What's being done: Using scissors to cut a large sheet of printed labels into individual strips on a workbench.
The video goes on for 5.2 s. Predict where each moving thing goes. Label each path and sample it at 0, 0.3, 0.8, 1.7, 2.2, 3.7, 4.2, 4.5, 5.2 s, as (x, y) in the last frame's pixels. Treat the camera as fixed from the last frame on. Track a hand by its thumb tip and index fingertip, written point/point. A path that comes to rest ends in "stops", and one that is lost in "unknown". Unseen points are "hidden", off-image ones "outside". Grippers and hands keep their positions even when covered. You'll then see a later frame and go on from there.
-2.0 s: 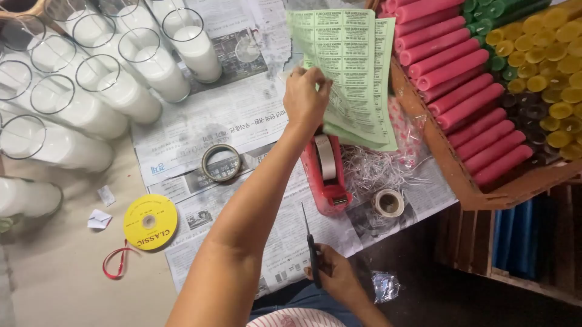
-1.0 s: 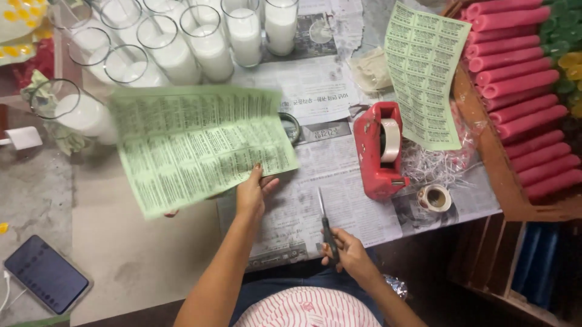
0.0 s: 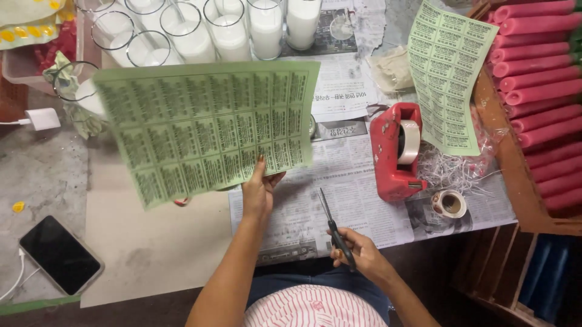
black-handled scissors: (333, 227) (329, 221) (340, 203) (345, 204) (350, 201) (362, 190) (358, 184) (362, 179) (362, 178)
green printed label sheet: (214, 129) (231, 140) (233, 143) (239, 145) (245, 148) (257, 163) (255, 174) (255, 182) (255, 188)
left hand: (264, 161)/(270, 163) (271, 164)/(275, 167) (285, 171)/(305, 184) (290, 179)/(296, 171) (295, 188)/(303, 181) (303, 216)/(305, 205) (305, 209)/(309, 201) (303, 219)/(308, 211) (297, 226)/(308, 217)
right hand: (334, 251)/(327, 233) (329, 241)/(323, 229) (339, 228)/(330, 210) (341, 230)/(337, 212) (344, 225)/(341, 209) (357, 211)/(350, 200) (353, 205)/(346, 197) (358, 201)/(349, 191) (355, 199)/(347, 192)

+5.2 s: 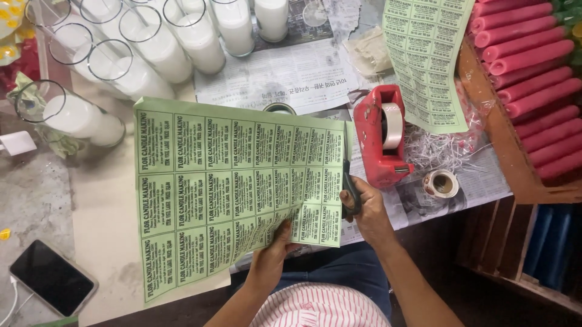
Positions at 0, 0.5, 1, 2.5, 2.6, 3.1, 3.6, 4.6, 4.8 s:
black-handled scissors: (346, 169) (344, 175) (351, 185) (355, 220) (356, 217) (356, 215) (354, 216) (358, 214) (360, 220)
green printed label sheet: (241, 191) (243, 187) (266, 181) (264, 125) (266, 125) (267, 127) (267, 131) (281, 153) (282, 153)
left hand: (287, 225)/(298, 213) (281, 226)/(291, 220) (239, 194)/(239, 191) (236, 161)/(234, 149) (236, 161)/(235, 149) (239, 162)/(237, 150) (238, 163)/(237, 153) (250, 175)/(252, 164) (248, 176)/(249, 165)
right hand: (341, 191)/(334, 184) (339, 190)/(332, 183) (347, 203)/(344, 195) (365, 246)/(347, 227) (365, 243)/(349, 225) (365, 243)/(349, 222) (359, 247)/(348, 229) (355, 239)/(349, 220) (354, 242)/(350, 223)

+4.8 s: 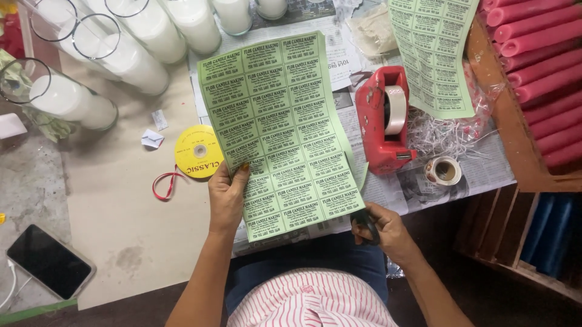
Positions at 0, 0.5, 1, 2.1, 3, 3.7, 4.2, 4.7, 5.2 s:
black-handled scissors: (359, 207) (356, 196) (362, 194) (362, 184) (366, 165) (355, 155) (341, 145) (350, 179) (391, 201)
green printed label sheet: (279, 138) (279, 144) (295, 161) (294, 173) (300, 184) (290, 189) (268, 184) (249, 171) (246, 171)
long thin green paper offcut: hidden hidden hidden hidden hidden hidden (324, 168) (324, 168) (336, 196)
left hand: (244, 162)/(245, 150) (247, 168)/(250, 155) (256, 182)/(258, 170) (258, 191)/(262, 179) (260, 205)/(264, 187) (250, 208)/(256, 190) (232, 194)/(234, 184) (219, 178)/(193, 155) (374, 244)/(370, 243)
right hand: (352, 229)/(349, 210) (353, 226)/(349, 209) (360, 216)/(345, 201) (355, 203)/(345, 191) (372, 193)/(355, 171) (352, 179)/(341, 164) (336, 164)/(334, 158) (343, 202)/(345, 188) (383, 241)/(382, 207)

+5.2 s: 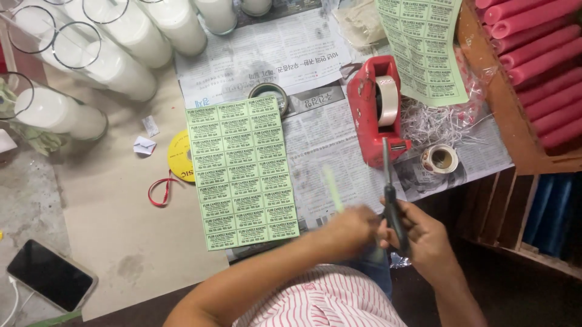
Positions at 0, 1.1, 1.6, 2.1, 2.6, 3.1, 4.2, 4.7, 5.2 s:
black-handled scissors: (390, 194) (360, 207) (348, 223) (350, 210) (350, 209) (348, 206) (350, 202) (347, 193) (338, 183)
green printed label sheet: (243, 173) (239, 153) (273, 105) (280, 106) (280, 106) (282, 109) (300, 132) (307, 144) (301, 152)
left hand: (376, 238)/(372, 237) (215, 166)/(212, 156) (248, 131)/(245, 121) (254, 130)/(252, 120) (250, 129)/(251, 127) (252, 130)/(254, 128) (270, 148)/(273, 146) (278, 158)/(281, 155) (274, 162)/(276, 159)
right hand: (384, 235)/(382, 201) (359, 237)/(358, 214) (354, 245)/(341, 231) (358, 241)/(341, 217) (356, 241)/(344, 217) (351, 240)/(343, 217) (347, 232)/(342, 212) (343, 216)/(336, 202) (338, 208)/(335, 199)

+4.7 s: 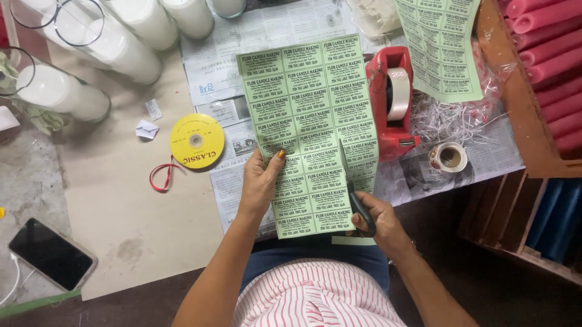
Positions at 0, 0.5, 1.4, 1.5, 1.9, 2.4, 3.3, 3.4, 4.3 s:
black-handled scissors: (350, 188) (341, 178) (342, 161) (341, 161) (340, 150) (339, 142) (333, 120) (334, 117) (343, 205)
green printed label sheet: (311, 136) (305, 144) (311, 153) (311, 153) (309, 154) (306, 157) (298, 160) (294, 160) (293, 82)
left hand: (281, 149)/(284, 146) (277, 153)/(279, 151) (283, 167)/(285, 166) (284, 167)/(286, 165) (282, 170)/(285, 169) (284, 175)/(286, 174) (284, 166)/(285, 166) (278, 165)/(281, 165) (279, 97)/(282, 96)
right hand: (345, 212)/(339, 197) (340, 204)/(337, 193) (336, 185)/(333, 178) (332, 182)/(329, 174) (335, 174)/(332, 166) (333, 160)/(331, 157) (325, 137)/(325, 135) (327, 137)/(327, 129) (350, 236)/(338, 211)

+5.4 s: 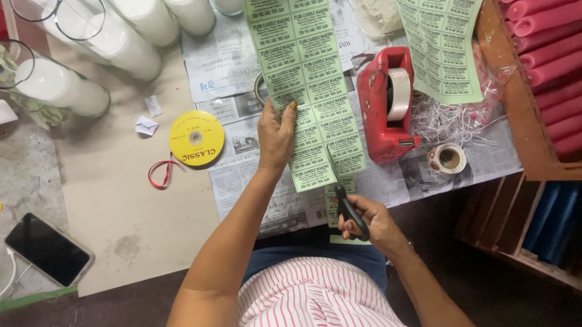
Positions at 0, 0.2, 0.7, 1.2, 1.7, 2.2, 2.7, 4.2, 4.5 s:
black-handled scissors: (340, 191) (342, 189) (343, 183) (343, 178) (343, 177) (341, 173) (342, 165) (333, 133) (332, 123)
green printed label sheet: (305, 86) (309, 89) (316, 95) (320, 100) (326, 113) (323, 121) (327, 133) (312, 157) (314, 158)
left hand: (294, 102)/(295, 104) (298, 102)/(297, 102) (304, 113)/(304, 111) (309, 115)/(309, 114) (315, 128)/(315, 126) (315, 141)/(314, 135) (321, 143)/(322, 138) (316, 161)/(317, 156) (319, 163)/(320, 159)
right hand: (341, 224)/(335, 201) (342, 220)/(337, 199) (340, 213)/(335, 195) (339, 210)/(335, 193) (339, 206)/(334, 189) (335, 203)/(332, 188) (331, 196)/(331, 178) (326, 152)/(323, 147) (323, 138)/(320, 136)

